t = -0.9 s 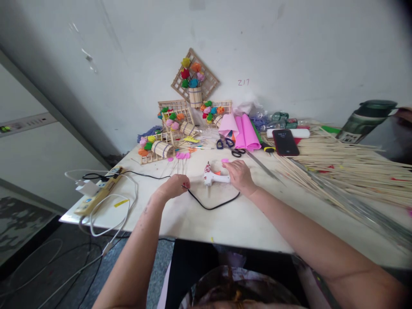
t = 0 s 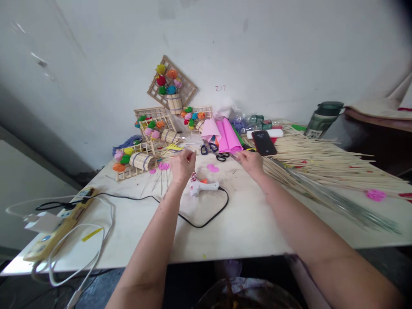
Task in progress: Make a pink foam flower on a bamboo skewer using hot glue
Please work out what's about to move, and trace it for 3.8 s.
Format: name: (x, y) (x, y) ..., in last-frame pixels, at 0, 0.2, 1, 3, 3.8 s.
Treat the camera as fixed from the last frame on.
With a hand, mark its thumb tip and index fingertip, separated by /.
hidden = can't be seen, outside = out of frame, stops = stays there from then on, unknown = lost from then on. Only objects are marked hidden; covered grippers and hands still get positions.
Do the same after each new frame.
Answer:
pink foam petal: (210, 167) (210, 167) (210, 167) (209, 158) (208, 157)
left hand: (194, 153)/(193, 156) (196, 155)/(195, 158) (203, 157)/(202, 157) (209, 158)/(208, 162) (210, 158)/(208, 161)
right hand: (238, 153)/(238, 158) (243, 153)/(239, 150) (223, 167)/(218, 161) (212, 163)/(211, 164) (222, 158)/(218, 155)

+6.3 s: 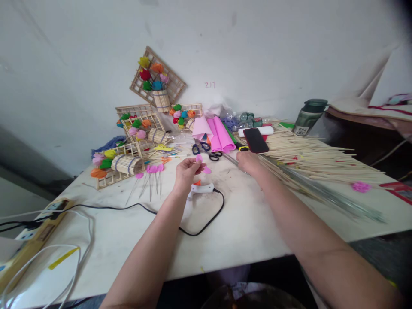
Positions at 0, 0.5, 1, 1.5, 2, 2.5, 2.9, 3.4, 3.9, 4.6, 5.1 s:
pink foam petal: (199, 159) (201, 158) (204, 159) (192, 153) (205, 160) (213, 167) (214, 167) (204, 158) (195, 156) (191, 154) (189, 155)
thin bamboo skewer: hidden hidden hidden (242, 181) (222, 164) (212, 190) (213, 189) (207, 176) (200, 170) (195, 171) (193, 170)
left hand: (203, 160)/(200, 162) (203, 160)/(203, 163) (205, 161)/(206, 163) (194, 155)/(194, 155) (206, 163)/(207, 164) (215, 170)/(214, 172) (216, 171)/(215, 173) (205, 161)/(205, 161) (197, 158)/(196, 159) (194, 157)/(193, 158) (193, 157)/(192, 159)
right hand: (241, 162)/(238, 160) (225, 160)/(224, 161) (210, 169)/(211, 172) (235, 174)/(234, 176) (221, 158)/(222, 162) (213, 159)/(210, 159) (212, 160)/(213, 159) (209, 162)/(209, 166) (203, 168)/(203, 170) (201, 172)/(202, 176) (199, 173)/(201, 176)

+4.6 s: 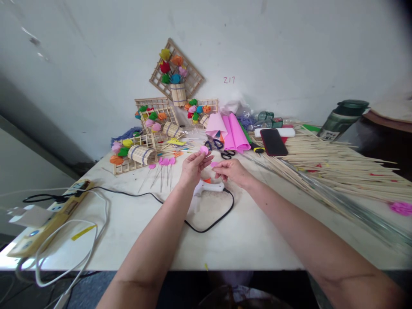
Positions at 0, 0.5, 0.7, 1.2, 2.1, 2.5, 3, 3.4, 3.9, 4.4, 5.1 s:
pink foam petal: (204, 150) (203, 150) (200, 149) (202, 150) (213, 155) (214, 153) (213, 151) (214, 150) (213, 150) (215, 151) (180, 139)
thin bamboo skewer: (207, 167) (206, 167) (204, 166) (207, 171) (210, 173) (209, 172) (209, 172) (209, 173) (209, 174) (210, 173) (184, 154)
left hand: (207, 154)/(206, 154) (207, 153)/(205, 155) (206, 152)/(204, 153) (204, 153)/(204, 154) (216, 160)/(214, 161) (215, 159)/(215, 160) (214, 157)/(215, 157) (214, 157)/(215, 156) (213, 157)/(214, 157) (217, 157)/(217, 159) (185, 146)/(184, 144)
right hand: (213, 169)/(214, 173) (211, 170)/(212, 173) (210, 169)/(211, 172) (209, 149)/(209, 156) (211, 150)/(214, 153) (212, 149)/(216, 152) (214, 147)/(216, 150) (214, 146)/(215, 150) (213, 145)/(213, 149) (213, 150)/(216, 152) (208, 189)/(213, 182)

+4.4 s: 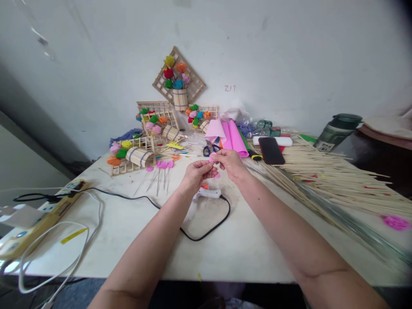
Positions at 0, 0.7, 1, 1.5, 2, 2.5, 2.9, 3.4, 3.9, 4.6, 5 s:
white hot glue gun: (203, 193) (198, 191) (197, 191) (215, 145) (213, 145) (212, 145) (211, 146) (210, 146) (207, 146) (207, 144) (208, 151)
pink foam petal: (213, 157) (180, 144) (165, 146) (181, 150) (191, 154) (192, 153) (192, 153) (193, 153) (191, 153) (192, 151) (186, 149)
thin bamboo skewer: (207, 179) (183, 159) (170, 158) (183, 166) (192, 171) (192, 172) (192, 173) (193, 176) (191, 176) (191, 175) (187, 171)
left hand: (215, 164)/(215, 165) (184, 151)/(183, 148) (169, 151)/(169, 150) (185, 156)/(184, 155) (193, 157)/(193, 158) (193, 157)/(193, 159) (193, 157)/(193, 158) (194, 158)/(194, 159) (193, 157)/(193, 157) (192, 157)/(192, 158) (187, 155)/(188, 156)
right hand: (212, 156)/(214, 159) (205, 195)/(210, 188) (207, 196)/(205, 190) (214, 160)/(216, 166) (211, 159)/(216, 166) (211, 153)/(215, 162) (210, 153)/(217, 162) (211, 153)/(219, 163) (209, 155)/(218, 164) (210, 153)/(217, 162) (207, 159)/(213, 159)

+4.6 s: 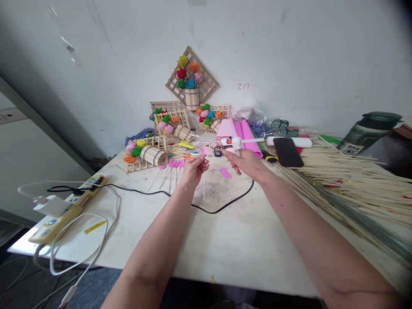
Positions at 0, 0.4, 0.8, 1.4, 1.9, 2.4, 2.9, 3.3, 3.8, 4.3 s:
white hot glue gun: (233, 144) (228, 151) (211, 179) (217, 181) stops
pink foam petal: (205, 150) (199, 148) (193, 146) (200, 146) (203, 148) (203, 148) (205, 149) (211, 150) (227, 158) (232, 162)
thin bamboo skewer: (204, 174) (200, 170) (195, 161) (200, 162) (203, 164) (204, 165) (205, 167) (210, 170) (221, 176) (224, 180)
left hand: (205, 156)/(205, 158) (201, 154)/(200, 155) (197, 151)/(196, 152) (202, 153)/(201, 152) (205, 155)/(204, 154) (205, 154)/(205, 155) (207, 155)/(206, 155) (212, 157)/(212, 158) (225, 165)/(226, 167) (231, 169)/(231, 170)
right hand: (225, 152)/(231, 162) (221, 159)/(226, 159) (213, 180)/(215, 174) (249, 160)/(249, 161) (265, 164)/(268, 163) (265, 166)/(268, 164) (269, 159)/(266, 158) (249, 153)/(249, 152) (242, 150)/(243, 148) (235, 151)/(237, 149)

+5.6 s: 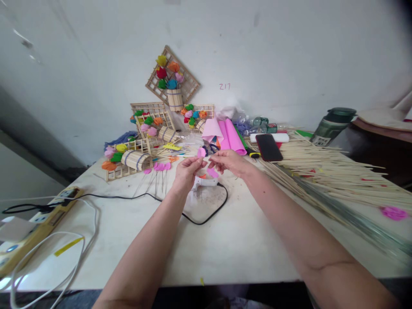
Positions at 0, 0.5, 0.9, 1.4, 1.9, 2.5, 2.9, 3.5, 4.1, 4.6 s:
white hot glue gun: (200, 182) (200, 182) (200, 182) (200, 182) (200, 182) (200, 182) (195, 183) (210, 152) (209, 147) (208, 148)
pink foam petal: (202, 153) (190, 148) (187, 149) (185, 149) (184, 148) (180, 148) (169, 147) (178, 150) (187, 153) (186, 153)
thin bamboo skewer: (199, 171) (194, 167) (192, 165) (191, 164) (189, 163) (185, 162) (175, 160) (184, 171) (189, 178) (190, 176)
left hand: (203, 160)/(203, 160) (194, 156)/(193, 155) (191, 156)/(189, 154) (189, 155)/(188, 154) (189, 155)/(187, 154) (184, 154)/(182, 154) (174, 152)/(172, 152) (181, 156)/(180, 155) (189, 158)/(189, 160) (190, 158)/(189, 159)
right hand: (211, 158)/(211, 162) (203, 170)/(206, 171) (201, 174)/(205, 176) (200, 177)/(203, 177) (200, 179)/(203, 179) (207, 173)/(210, 171) (209, 190)/(202, 178) (209, 162)/(210, 160) (213, 151)/(213, 161) (213, 152)/(216, 161)

